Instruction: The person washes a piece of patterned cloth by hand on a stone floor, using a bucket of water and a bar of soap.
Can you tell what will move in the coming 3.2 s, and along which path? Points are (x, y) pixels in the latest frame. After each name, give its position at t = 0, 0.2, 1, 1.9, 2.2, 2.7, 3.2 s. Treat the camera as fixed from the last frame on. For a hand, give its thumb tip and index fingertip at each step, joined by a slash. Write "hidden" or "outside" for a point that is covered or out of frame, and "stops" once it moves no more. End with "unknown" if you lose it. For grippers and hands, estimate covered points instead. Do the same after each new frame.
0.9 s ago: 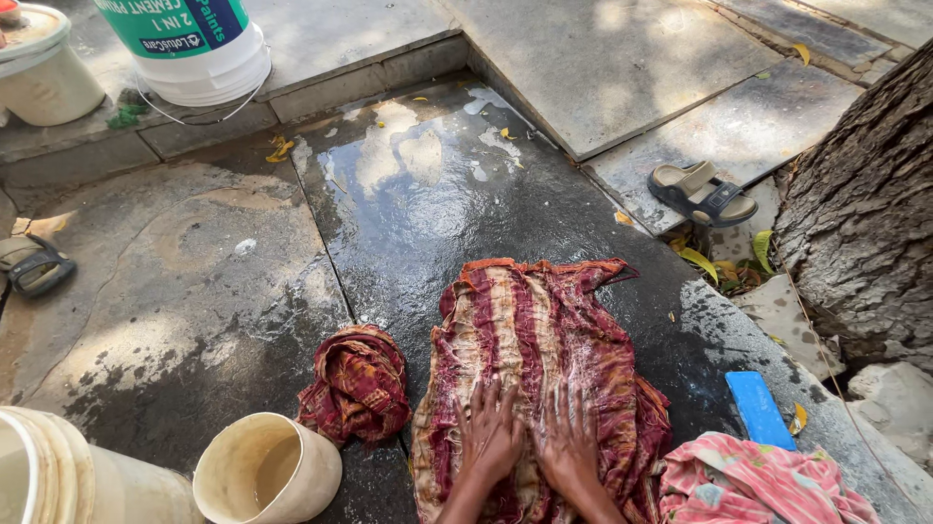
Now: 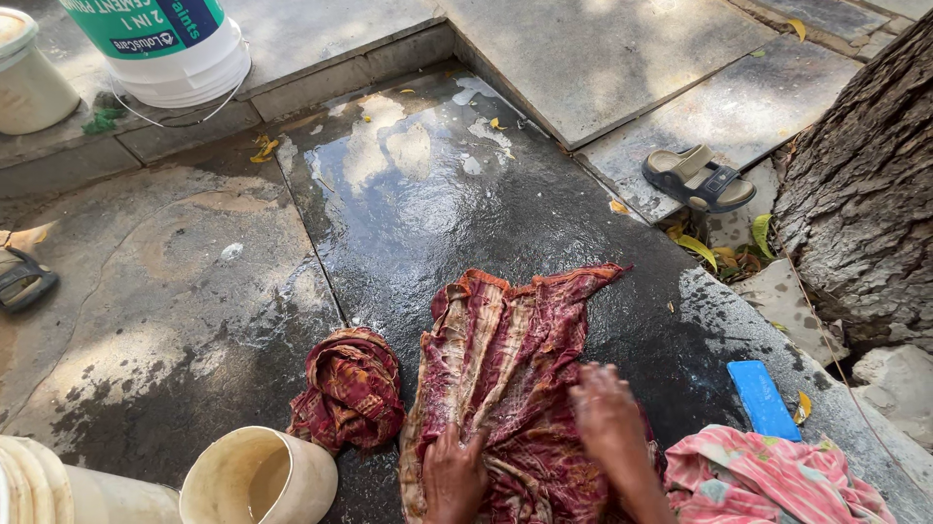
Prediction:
maroon and cream striped patterned cloth: (513, 400) (519, 405) (521, 411) (518, 420) (516, 412) (521, 400) (524, 407)
left hand: (472, 450)/(485, 429) (473, 454)/(478, 442) (477, 448)/(486, 425) (480, 445)/(484, 422) (517, 472)/(520, 430) (477, 375)/(482, 355) (515, 439)/(509, 403)
right hand: (576, 389)/(587, 370) (492, 440)/(502, 388) (553, 391)/(582, 364) (526, 424)/(544, 390) (553, 416)/(560, 394) (596, 342)/(602, 320) (558, 409)/(576, 372)

